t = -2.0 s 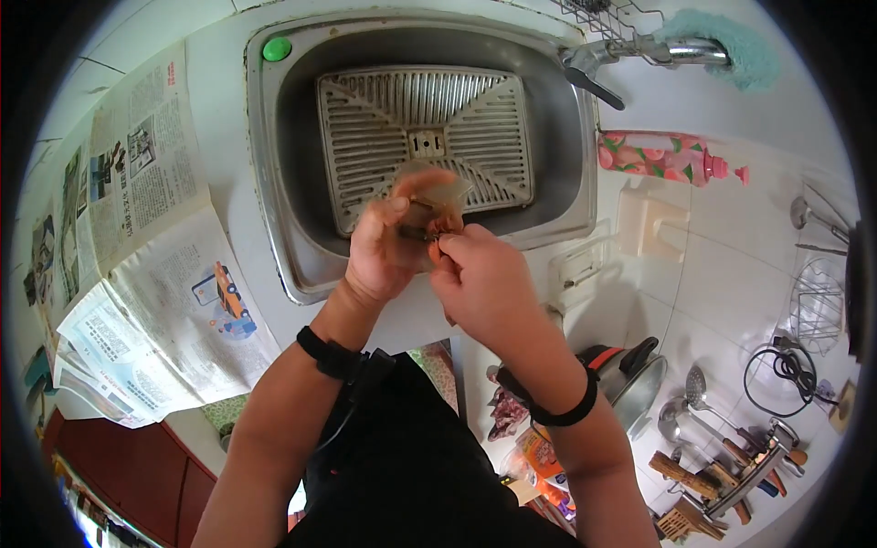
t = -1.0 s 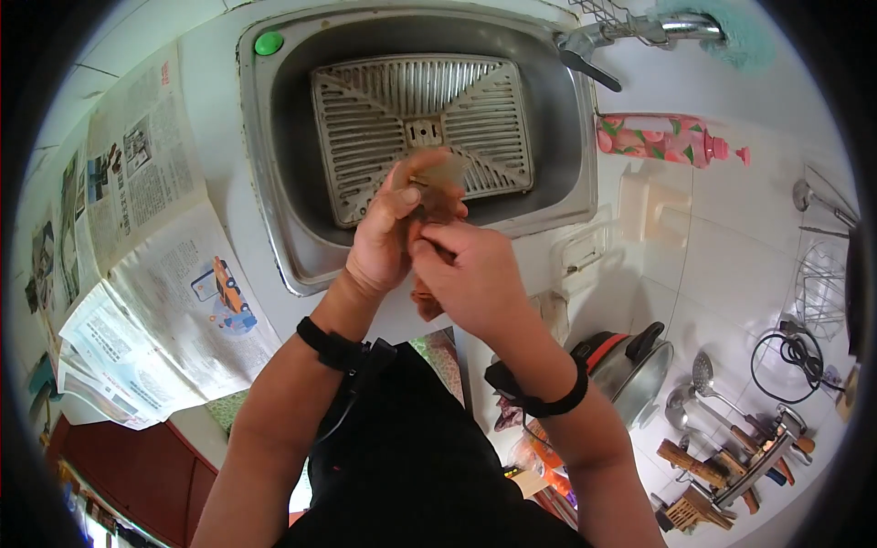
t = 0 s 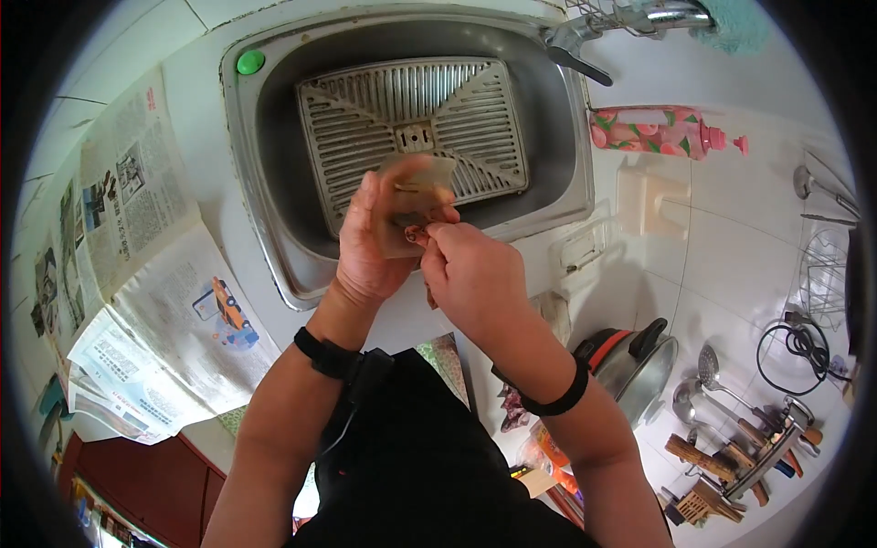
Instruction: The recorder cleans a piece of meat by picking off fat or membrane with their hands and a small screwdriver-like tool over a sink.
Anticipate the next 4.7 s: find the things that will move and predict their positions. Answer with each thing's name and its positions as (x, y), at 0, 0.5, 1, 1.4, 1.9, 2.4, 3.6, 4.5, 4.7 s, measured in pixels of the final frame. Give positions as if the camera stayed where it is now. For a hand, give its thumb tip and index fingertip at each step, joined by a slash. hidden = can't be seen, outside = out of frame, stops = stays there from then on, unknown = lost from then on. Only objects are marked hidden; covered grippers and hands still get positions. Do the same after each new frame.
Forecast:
translucent plastic container: (414, 204) (417, 186) (429, 178) (409, 209) (417, 189) (420, 201) (420, 216) (424, 191) (420, 204)
orange-brown cloth: (421, 237) (418, 200) (432, 210) (444, 219) (412, 206) (421, 205) (445, 217) (421, 207) (417, 205)
left hand: (360, 173)/(427, 160) (358, 169)/(435, 161) (391, 168)/(444, 169) (369, 163)/(430, 161) (380, 167)/(439, 168) (381, 169)/(440, 167) (388, 166)/(446, 171) (397, 170)/(453, 175) (390, 173)/(444, 168)
right hand: (433, 243)/(436, 247) (398, 224)/(405, 230) (404, 211)/(412, 221) (446, 208)/(442, 196) (424, 218)/(411, 219) (441, 230)/(425, 216) (463, 212)/(469, 204) (428, 241)/(409, 206) (445, 246)/(431, 216)

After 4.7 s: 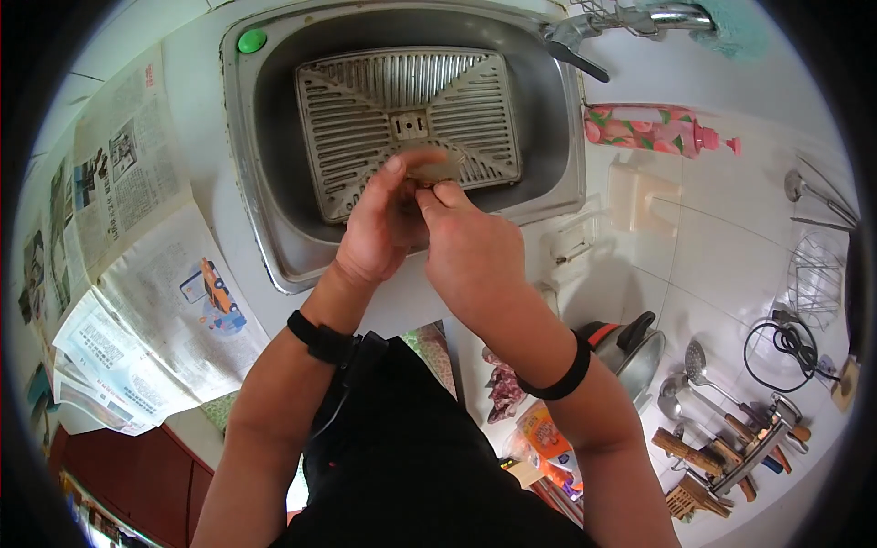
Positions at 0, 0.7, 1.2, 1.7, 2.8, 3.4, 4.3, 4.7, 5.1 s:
translucent plastic container: (417, 189) (416, 198) (415, 199) (419, 198) (426, 211) (424, 214) (441, 212) (420, 172) (405, 173)
orange-brown cloth: (412, 190) (415, 199) (483, 231) (455, 252) (440, 241) (448, 205) (468, 175) (460, 170) hidden
left hand: (389, 157)/(442, 155) (389, 162)/(441, 158) (377, 168)/(428, 156) (419, 189)/(426, 165) (436, 197)/(447, 187) (429, 197)/(451, 188) (424, 192)/(420, 170) (453, 224)/(455, 186) (415, 233)/(425, 195)
right hand: (439, 233)/(427, 203) (443, 232)/(423, 202) (514, 225)/(504, 201) (476, 242)/(469, 226) (457, 160)/(463, 188) (462, 126)/(455, 156) (493, 148)/(473, 165) (486, 124)/(470, 151) (440, 101)/(451, 130)

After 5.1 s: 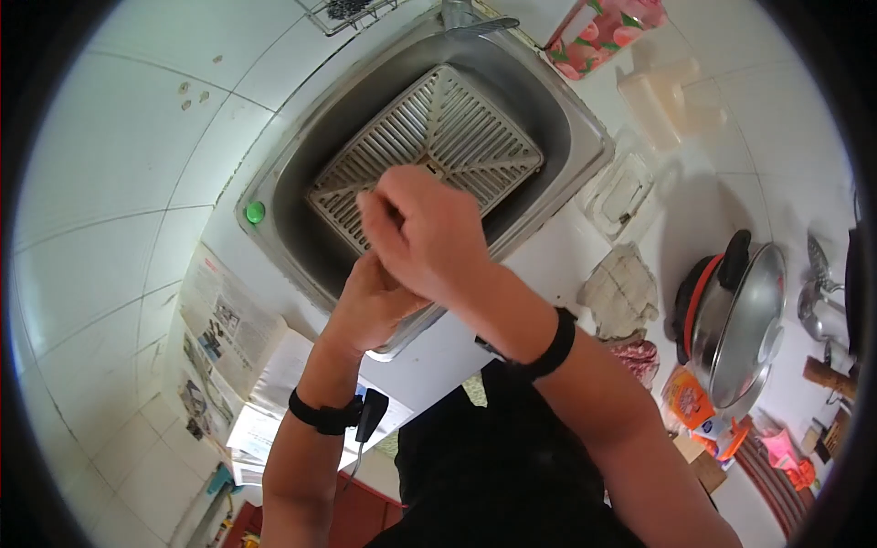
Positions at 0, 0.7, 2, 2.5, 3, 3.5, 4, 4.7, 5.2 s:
translucent plastic container: (405, 246) (393, 255) (390, 227) (404, 223) (414, 236) (389, 224) (383, 232) (399, 236) (375, 269)
orange-brown cloth: hidden hidden (475, 224) (475, 220) (474, 217) (474, 213) (443, 240) (480, 247) (460, 266)
left hand: (433, 290)/(434, 251) (420, 291)/(423, 262) (388, 199)/(415, 195) (398, 209)/(421, 198) (384, 218)/(419, 202) (379, 231)/(422, 225) (322, 217)/(369, 186) (365, 206)/(415, 199) (329, 264)/(408, 206)
right hand: (368, 197)/(395, 208) (404, 172)/(413, 184) (426, 194)/(434, 210) (437, 199)/(449, 208) (443, 208)/(458, 220) (404, 236)/(418, 236) (456, 200)/(458, 223) (404, 280)/(423, 273) (452, 264)/(468, 256)

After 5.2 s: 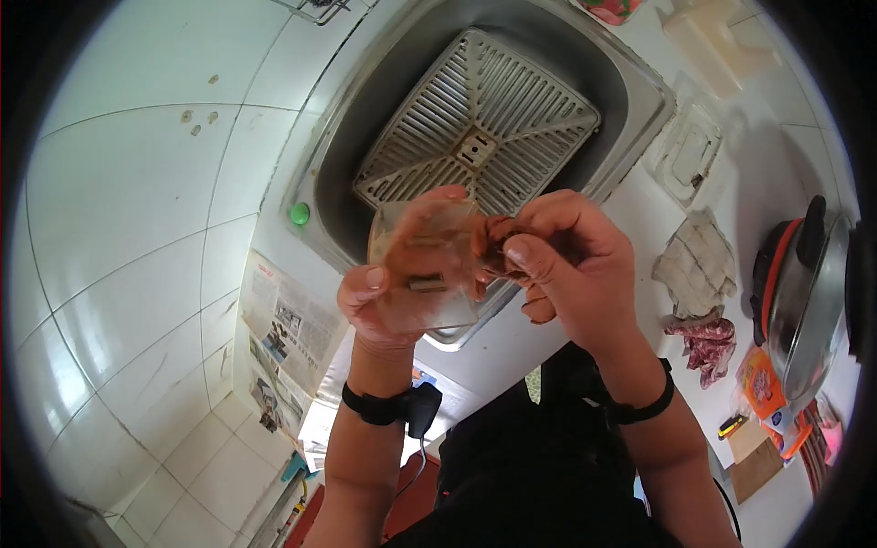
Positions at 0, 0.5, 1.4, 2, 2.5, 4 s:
translucent plastic container: (425, 266) (422, 271) (449, 247) (471, 257) (462, 256) (474, 246)
orange-brown cloth: (518, 255) (526, 257) (507, 271) (475, 267) (514, 275) (466, 273)
left hand: (370, 270)/(454, 190) (373, 293)/(457, 190) (388, 207)/(479, 183) (446, 234)/(510, 192) (412, 210)/(498, 193) (441, 214)/(503, 200)
right hand: (508, 254)/(527, 243) (499, 269)/(514, 242) (502, 274)/(491, 255) (494, 294)/(476, 270) (507, 285)/(500, 261) (498, 302)/(470, 282)

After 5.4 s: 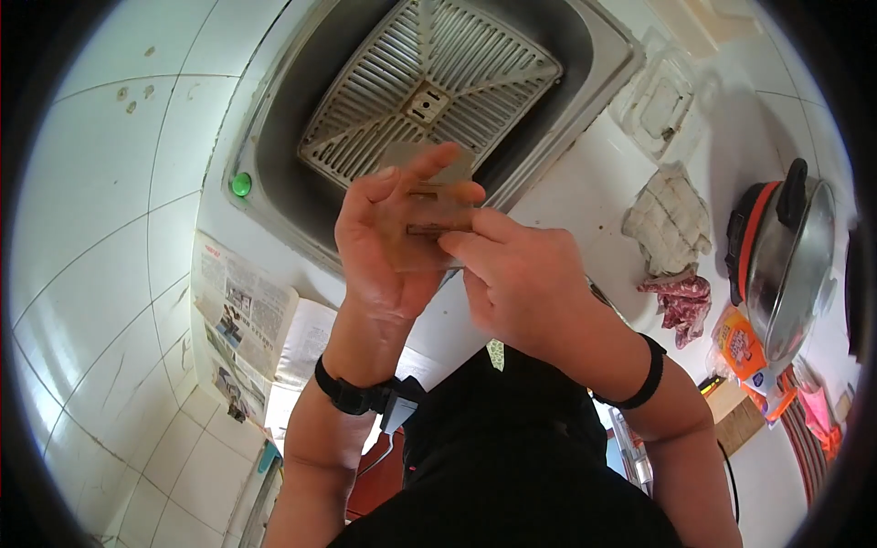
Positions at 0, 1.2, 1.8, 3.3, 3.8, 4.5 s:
translucent plastic container: (425, 208) (413, 204) (362, 169) (366, 231) (425, 302) (422, 285)
orange-brown cloth: hidden (449, 215) (393, 181) (454, 261) (465, 293) (453, 204)
left hand: (377, 171)/(450, 149) (378, 192)/(449, 149) (334, 200)/(381, 178) (404, 279)/(422, 201) (446, 318)/(464, 213) (449, 291)/(436, 227)
right hand: (478, 259)/(447, 241) (462, 246)/(460, 218) (393, 229)/(398, 221) (480, 318)/(473, 268) (497, 328)/(487, 280) (507, 246)/(485, 198)

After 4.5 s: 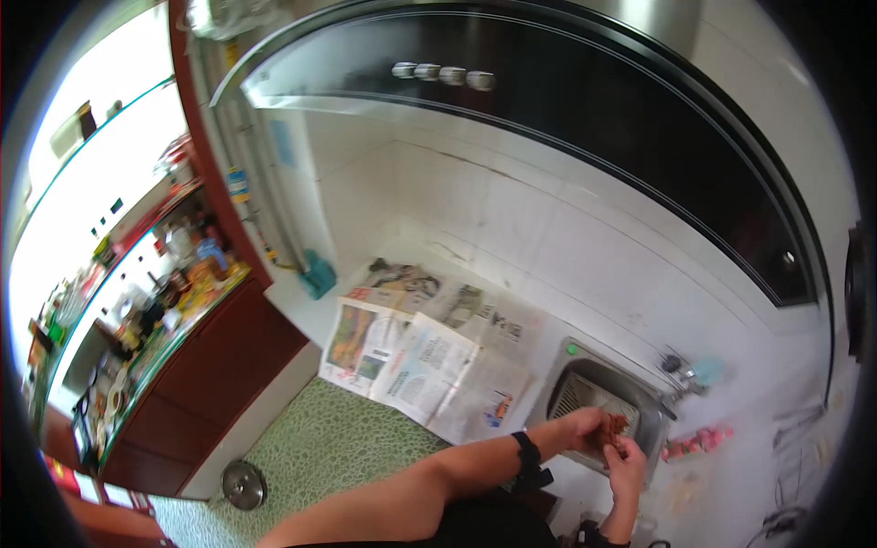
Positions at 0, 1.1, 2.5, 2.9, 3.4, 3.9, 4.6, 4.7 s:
translucent plastic container: (603, 426) hidden (640, 394) (629, 405) (629, 425) stops
orange-brown cloth: (615, 430) (591, 409) (640, 408) (617, 410) (613, 432) (628, 443) (621, 434) (618, 430)
left hand: (609, 432)/(624, 424) (582, 411)/(602, 401) (650, 372)/(653, 409) (638, 393)/(631, 420) (638, 408)/(631, 434) (644, 419)/(644, 446) (626, 425)/(636, 435) (622, 420)/(632, 430)
right hand: (607, 448)/(614, 439) (585, 429)/(593, 418) (622, 420)/(637, 414) (609, 418)/(612, 414) (607, 439)/(612, 431) (632, 447)/(637, 442) (601, 507)/(598, 508) (566, 542)/(566, 541)

